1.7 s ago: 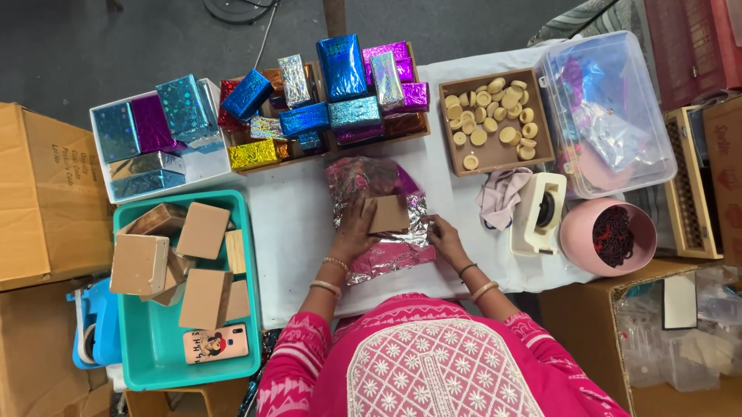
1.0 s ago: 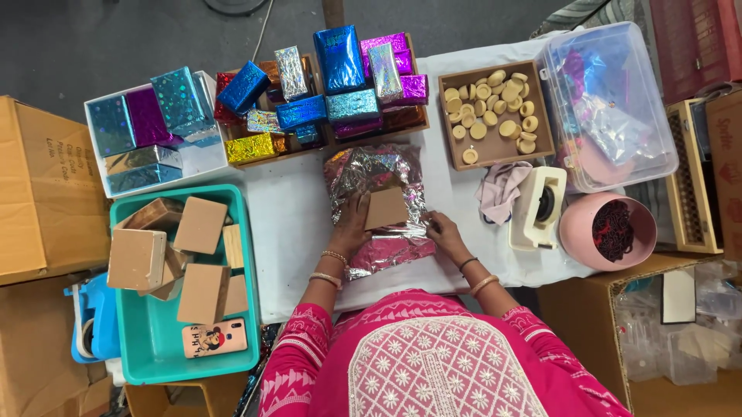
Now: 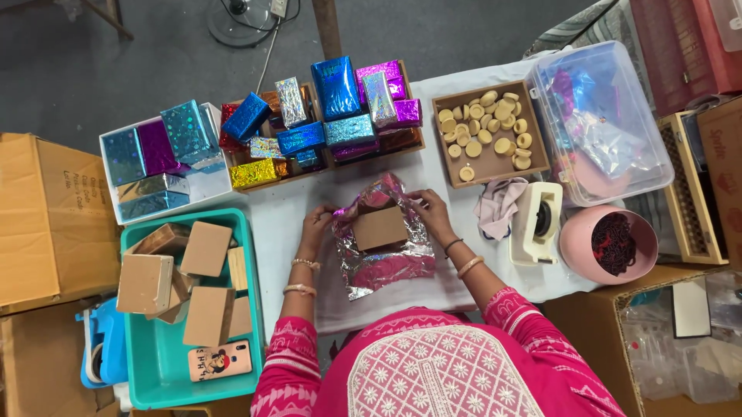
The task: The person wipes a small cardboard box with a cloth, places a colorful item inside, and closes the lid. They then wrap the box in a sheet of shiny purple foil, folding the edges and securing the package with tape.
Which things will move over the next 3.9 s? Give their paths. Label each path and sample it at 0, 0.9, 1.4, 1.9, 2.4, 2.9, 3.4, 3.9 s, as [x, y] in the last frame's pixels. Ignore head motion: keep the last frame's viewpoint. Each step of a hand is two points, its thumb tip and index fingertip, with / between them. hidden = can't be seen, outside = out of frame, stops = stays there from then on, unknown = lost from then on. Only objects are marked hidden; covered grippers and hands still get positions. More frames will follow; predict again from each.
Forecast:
left hand: [332, 214]/[336, 209] [380, 254]/[384, 233] [375, 253]/[382, 240] [371, 264]/[373, 250] [337, 216]/[329, 210] [349, 220]/[346, 214] [373, 242]/[374, 233] [370, 219]/[367, 218]
right hand: [409, 207]/[410, 192] [432, 217]/[427, 211] [394, 246]/[384, 235] [392, 248]/[383, 236] [395, 249]/[381, 232] [396, 249]/[381, 232] [400, 249]/[390, 236] [397, 250]/[391, 243]

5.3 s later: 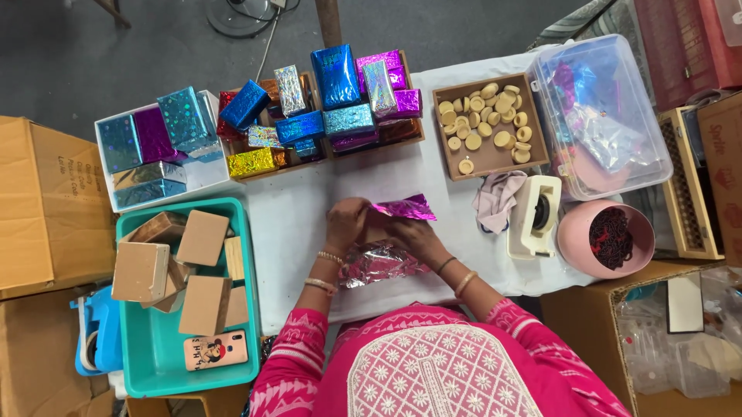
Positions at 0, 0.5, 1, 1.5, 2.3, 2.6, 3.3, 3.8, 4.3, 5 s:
shiny purple foil sheet: [387, 235] [380, 238] [377, 235] [380, 234] [379, 235] [380, 230] [379, 232] [379, 233] [377, 232] [374, 225]
left hand: [366, 206]/[366, 205] [370, 247]/[373, 239] [377, 245]/[369, 244] [363, 241]/[371, 230] [362, 242]/[371, 230] [362, 244]/[370, 230] [361, 242]/[359, 235] [365, 244]/[369, 230] stops
right hand: [388, 243]/[386, 222] [424, 226]/[420, 215] [426, 230]/[423, 224] [427, 209]/[426, 190] [427, 193]/[419, 184] [383, 242]/[375, 222] [385, 243]/[374, 221] [383, 245]/[372, 223] [393, 283]/[387, 261] [395, 241]/[394, 235]

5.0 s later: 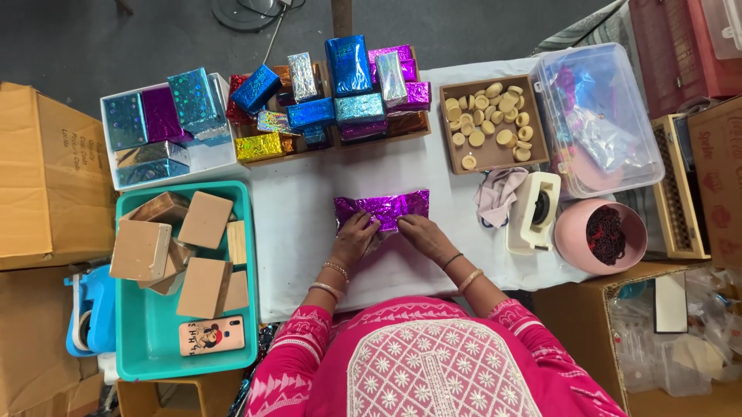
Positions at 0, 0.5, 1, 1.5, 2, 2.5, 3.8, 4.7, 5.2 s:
left hand: [372, 232]/[378, 220] [382, 252]/[376, 222] [359, 232]/[362, 224] [344, 218]/[340, 216] [381, 236]/[390, 215] [387, 229]/[390, 209] stops
right hand: [401, 231]/[401, 225] [401, 216]/[400, 209] [402, 214]/[402, 208] [404, 215]/[401, 205] [401, 212]/[401, 205] [406, 209]/[412, 199] [430, 223]/[434, 213] [576, 259]/[573, 255] [550, 249]/[548, 251]

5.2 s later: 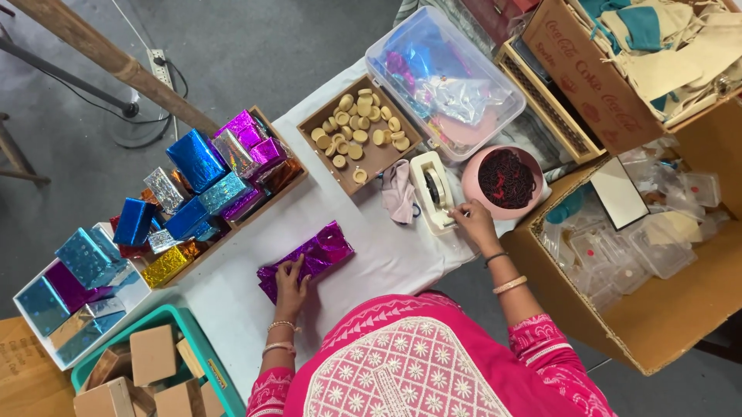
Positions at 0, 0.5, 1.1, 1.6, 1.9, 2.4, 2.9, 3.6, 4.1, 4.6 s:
shiny purple foil sheet: [306, 261] [306, 260] [307, 259] [306, 259] [305, 263] [302, 268] [301, 271] stops
right hand: [453, 210]/[456, 212] [449, 221]/[454, 220] [448, 228]/[459, 220] [448, 230]/[451, 230] [448, 233]/[451, 234] [448, 228]/[450, 228] [418, 254]/[420, 251] [302, 261]/[306, 256] [301, 263]/[302, 255] [308, 260]/[313, 247]

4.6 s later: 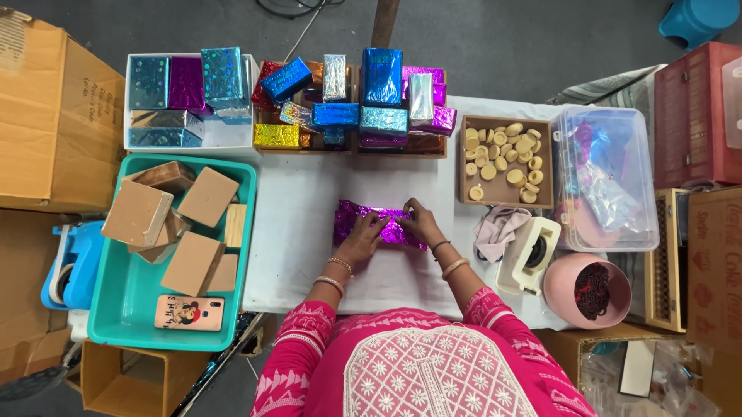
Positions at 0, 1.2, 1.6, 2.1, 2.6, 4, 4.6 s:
shiny purple foil sheet: [381, 225] [385, 223] [383, 220] [404, 203] [410, 211] stops
left hand: [381, 237]/[389, 216] [389, 243]/[387, 201] [379, 237]/[384, 200] [407, 229]/[382, 198] [412, 212]/[404, 188] [415, 201]/[401, 199] [412, 196]/[408, 192]
right hand: [395, 218]/[407, 212] [451, 224]/[450, 233] [402, 252]/[405, 248] [409, 215]/[419, 196] [414, 219]/[422, 197] [423, 210]/[433, 200] [416, 211]/[424, 203]

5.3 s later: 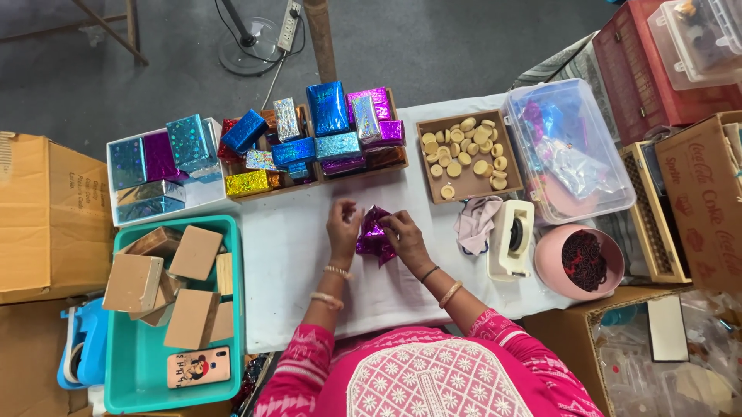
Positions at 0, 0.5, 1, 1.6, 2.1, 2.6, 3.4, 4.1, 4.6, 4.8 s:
left hand: [363, 207]/[358, 203] [371, 228]/[367, 225] [374, 236]/[376, 225] [376, 233]/[370, 223] [373, 233]/[372, 224] [377, 239]/[376, 226] [368, 230]/[366, 225] [377, 237]/[376, 226] stops
right hand: [385, 229]/[382, 220] [386, 230]/[381, 219] [386, 231]/[382, 218] [384, 229]/[388, 214] [383, 230]/[379, 219] [389, 221]/[389, 213] [378, 223]/[381, 210] [379, 218]/[373, 210] [397, 199]/[395, 198] [390, 220]/[394, 212]

